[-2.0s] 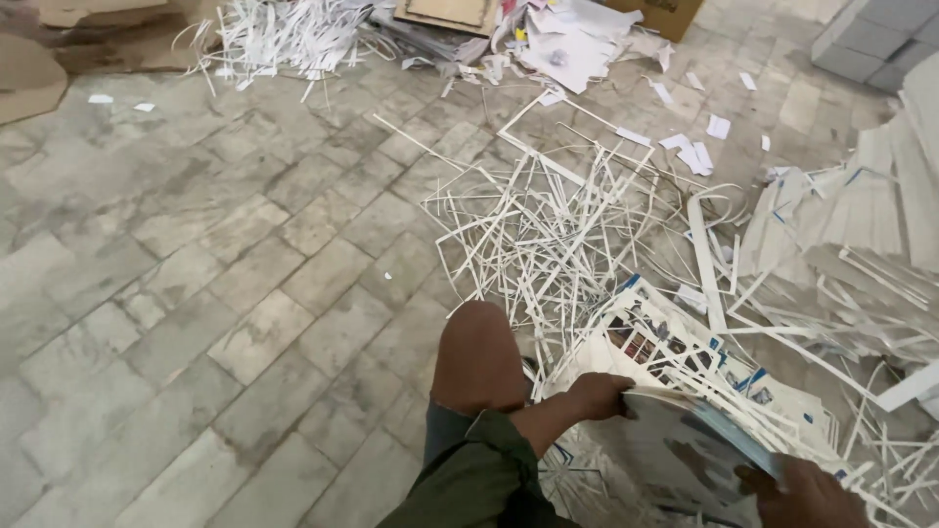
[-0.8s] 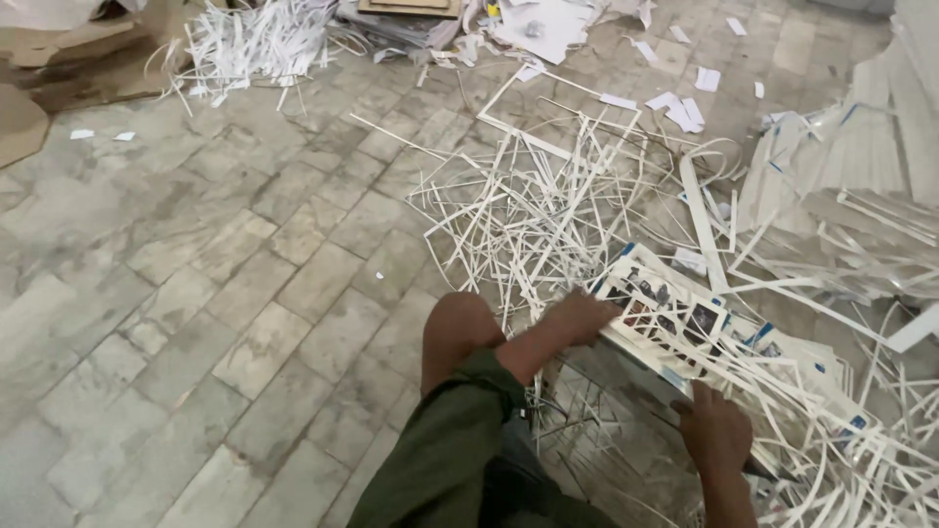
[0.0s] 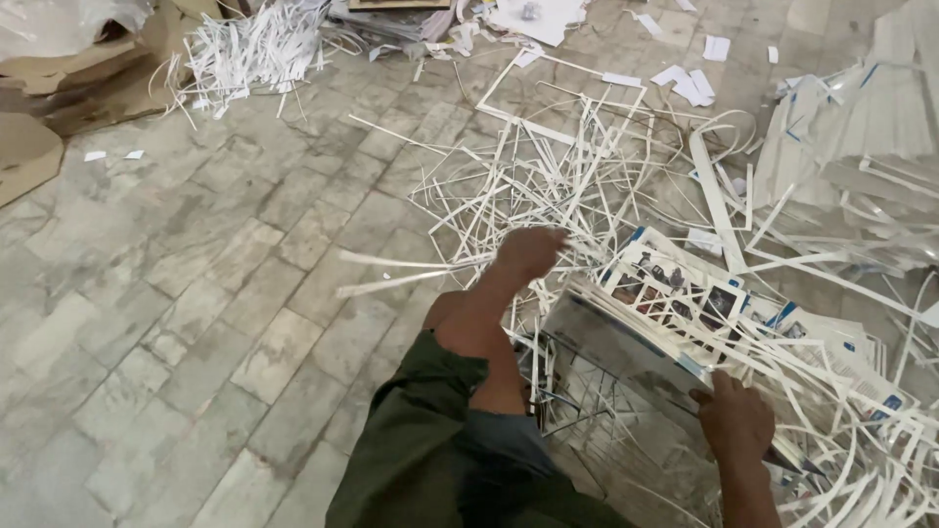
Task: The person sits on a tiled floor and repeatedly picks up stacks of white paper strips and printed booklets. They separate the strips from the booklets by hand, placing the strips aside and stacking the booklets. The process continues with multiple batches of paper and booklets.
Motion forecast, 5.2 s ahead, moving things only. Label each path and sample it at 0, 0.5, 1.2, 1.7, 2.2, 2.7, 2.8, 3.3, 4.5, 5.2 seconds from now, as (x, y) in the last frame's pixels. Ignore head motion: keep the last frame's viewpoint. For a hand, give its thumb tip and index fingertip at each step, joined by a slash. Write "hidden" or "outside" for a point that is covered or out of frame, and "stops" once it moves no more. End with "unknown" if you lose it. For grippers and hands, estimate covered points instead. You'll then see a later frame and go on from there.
stack of blue and white printed booklets: (668, 367) (678, 366) (679, 378) (686, 373) (682, 333) (668, 361) (673, 366) (695, 370) (711, 373) (712, 380)
left hand: (553, 245)/(561, 238) (588, 310)/(601, 250) (598, 318)/(610, 296) (596, 301)/(586, 245) (617, 292)/(603, 235) (616, 315)/(621, 278) (619, 321)/(626, 271) (637, 308)/(641, 267) (686, 369)/(705, 353) (688, 375)/(705, 362)
right hand: (691, 392)/(716, 390) (685, 379)/(702, 368) (646, 357)/(669, 338) (684, 373)/(715, 372) (768, 394)/(802, 389) (731, 403)/(769, 390) (730, 400)/(776, 386) (729, 406)/(787, 400) (804, 438)/(819, 413) (904, 478)/(907, 482)

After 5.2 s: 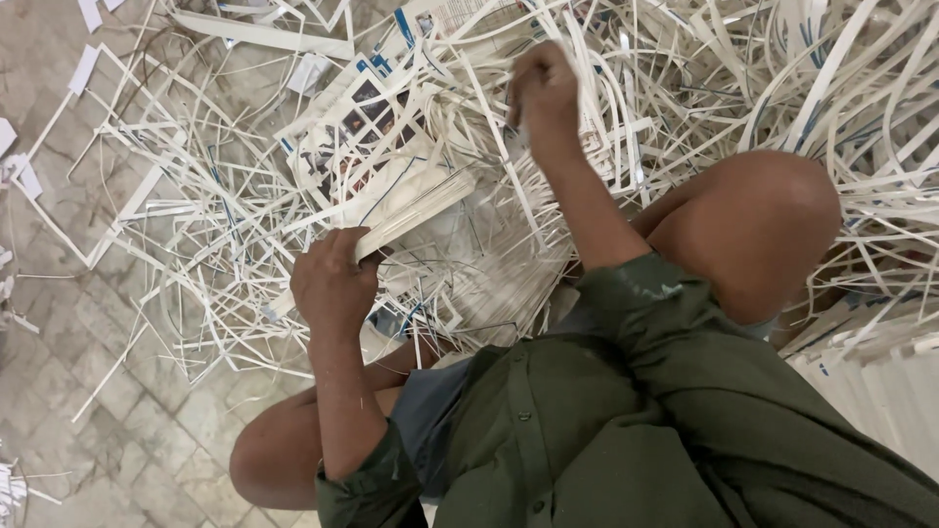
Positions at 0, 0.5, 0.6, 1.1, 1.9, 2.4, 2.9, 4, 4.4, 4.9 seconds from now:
stack of blue and white printed booklets: (389, 230) (372, 225) (363, 222) (372, 239) (392, 242) (374, 238) (373, 237) (385, 234) (369, 239) (437, 230)
left hand: (380, 254)/(366, 235) (377, 245)/(353, 218) (373, 245)/(346, 214) (378, 235)/(368, 226) (398, 256)/(375, 241) (390, 249)/(366, 233) (390, 247)/(367, 236) (392, 257)/(371, 228) (372, 260)/(349, 244) (355, 311)/(316, 292)
right hand: (513, 75)/(515, 76) (400, 226)/(381, 172) (391, 244)/(373, 221) (382, 225)/(389, 230) (504, 81)/(552, 1) (422, 206)/(430, 204) (436, 204)/(430, 197) (455, 214)/(447, 156) (455, 189)/(448, 170) (410, 257)/(395, 240)

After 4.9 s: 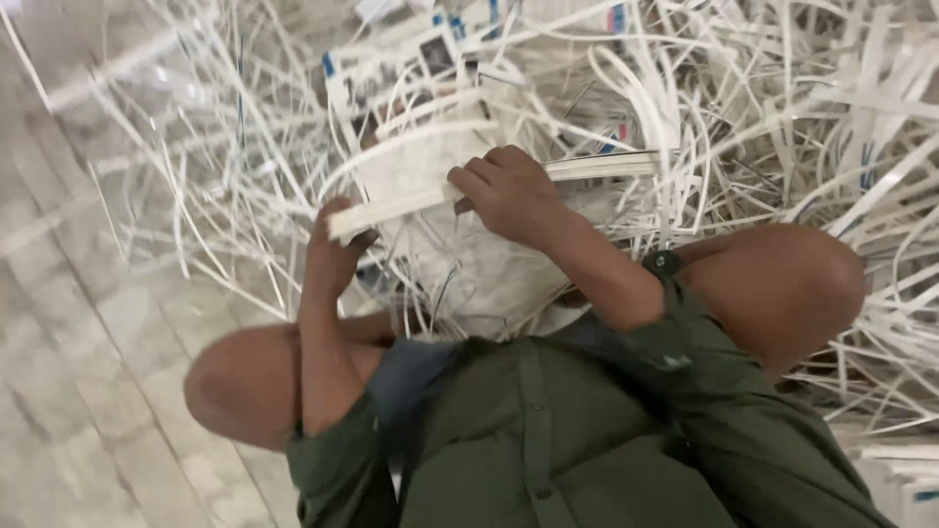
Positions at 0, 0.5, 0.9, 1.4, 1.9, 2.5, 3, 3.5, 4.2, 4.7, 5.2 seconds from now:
stack of blue and white printed booklets: (491, 188) (474, 197) (490, 205) (464, 200) (482, 189) (464, 196) (495, 187) (478, 201) (480, 195) (506, 187) (518, 161)
left hand: (370, 237)/(337, 203) (355, 212)/(347, 192) (390, 220)/(386, 213) (386, 210)/(383, 206) (328, 208)/(326, 192) (363, 221)/(359, 216) (377, 212)/(372, 213) (333, 209)/(334, 206) (378, 229)/(374, 228) (434, 217)/(419, 180) (430, 192)/(418, 168)
right hand: (465, 202)/(458, 179) (458, 209)/(464, 193) (482, 211)/(486, 208) (460, 205)/(467, 183) (471, 204)/(470, 190) (457, 206)/(455, 193) (475, 199)/(467, 189) (466, 206)/(465, 194) (465, 207)/(467, 192) (483, 208)/(476, 188) (624, 158)/(651, 120)

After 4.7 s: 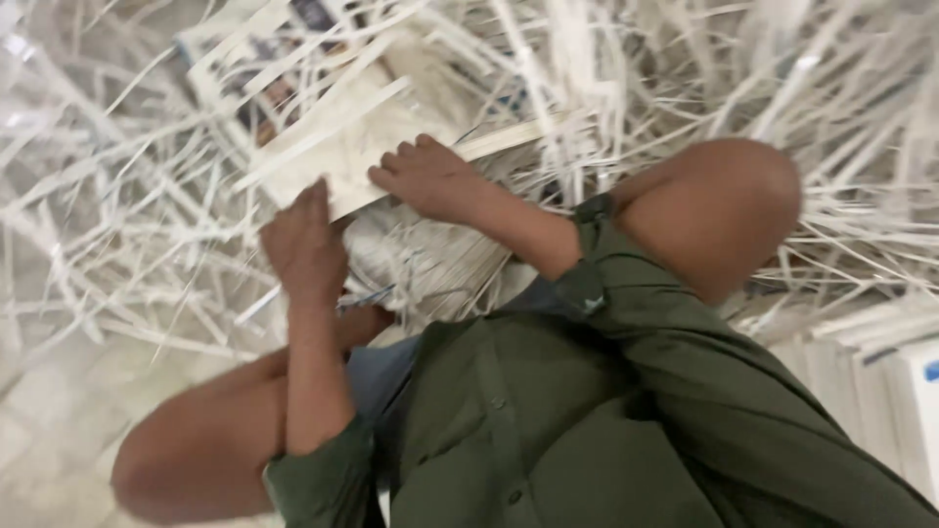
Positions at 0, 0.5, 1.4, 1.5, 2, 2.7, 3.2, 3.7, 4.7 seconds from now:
stack of blue and white printed booklets: (418, 169) (427, 137) (408, 153) (407, 144) (420, 150) (305, 116) (409, 128) (339, 164) (375, 190)
left hand: (349, 219)/(318, 183) (338, 191)/(317, 168) (329, 210)/(324, 185) (331, 211)/(323, 185) (254, 271)/(198, 260) (269, 247)/(229, 233) (64, 297)/outside (400, 178)/(342, 156) (309, 201)/(296, 176)
right hand: (402, 196)/(388, 177) (536, 111)/(553, 65) (401, 162)/(390, 103) (388, 188)/(356, 127) (397, 163)/(405, 137) (504, 99)/(507, 52) (792, 14)/outside (423, 148)/(424, 160) (406, 161)/(406, 118)

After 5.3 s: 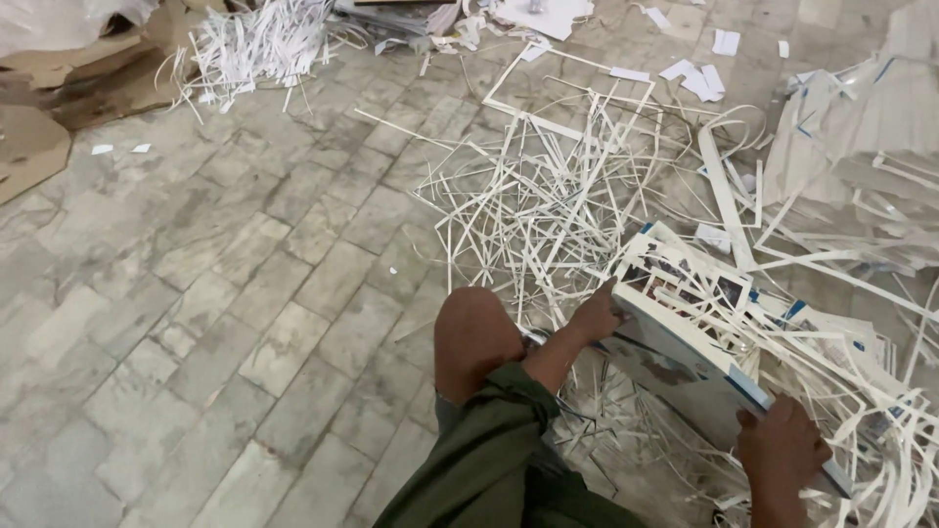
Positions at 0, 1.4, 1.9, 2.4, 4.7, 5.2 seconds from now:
stack of blue and white printed booklets: (697, 381) (797, 385) outside (784, 304) hidden (746, 394)
left hand: (627, 319)/(615, 277) (786, 342)/(796, 307) (923, 381)/outside outside (624, 254)/(596, 207) (657, 335)/(658, 307)
right hand: (738, 416)/(779, 411) (863, 434)/(884, 436) unknown

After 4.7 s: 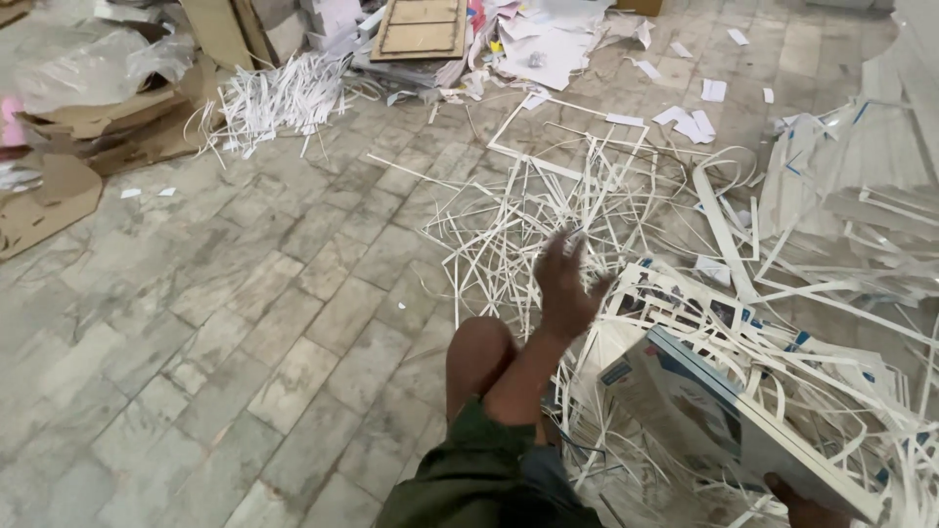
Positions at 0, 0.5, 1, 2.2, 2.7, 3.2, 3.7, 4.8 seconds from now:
stack of blue and white printed booklets: hidden (743, 421) (755, 420) (831, 423) (832, 397) outside hidden hidden
left hand: (615, 281)/(587, 237) (653, 362)/(653, 334) (658, 371)/(654, 319) (807, 403)/(813, 331) (647, 387)/(647, 365) unknown

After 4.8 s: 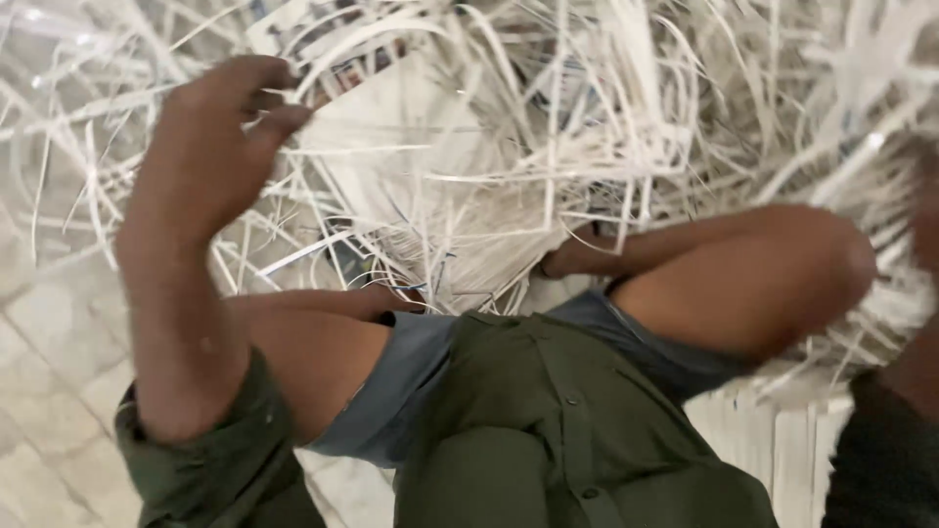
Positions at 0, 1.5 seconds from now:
left hand: (300, 112)/(283, 72) (267, 184)/(238, 162)
right hand: (815, 144)/(841, 83) (484, 126)/(500, 128)

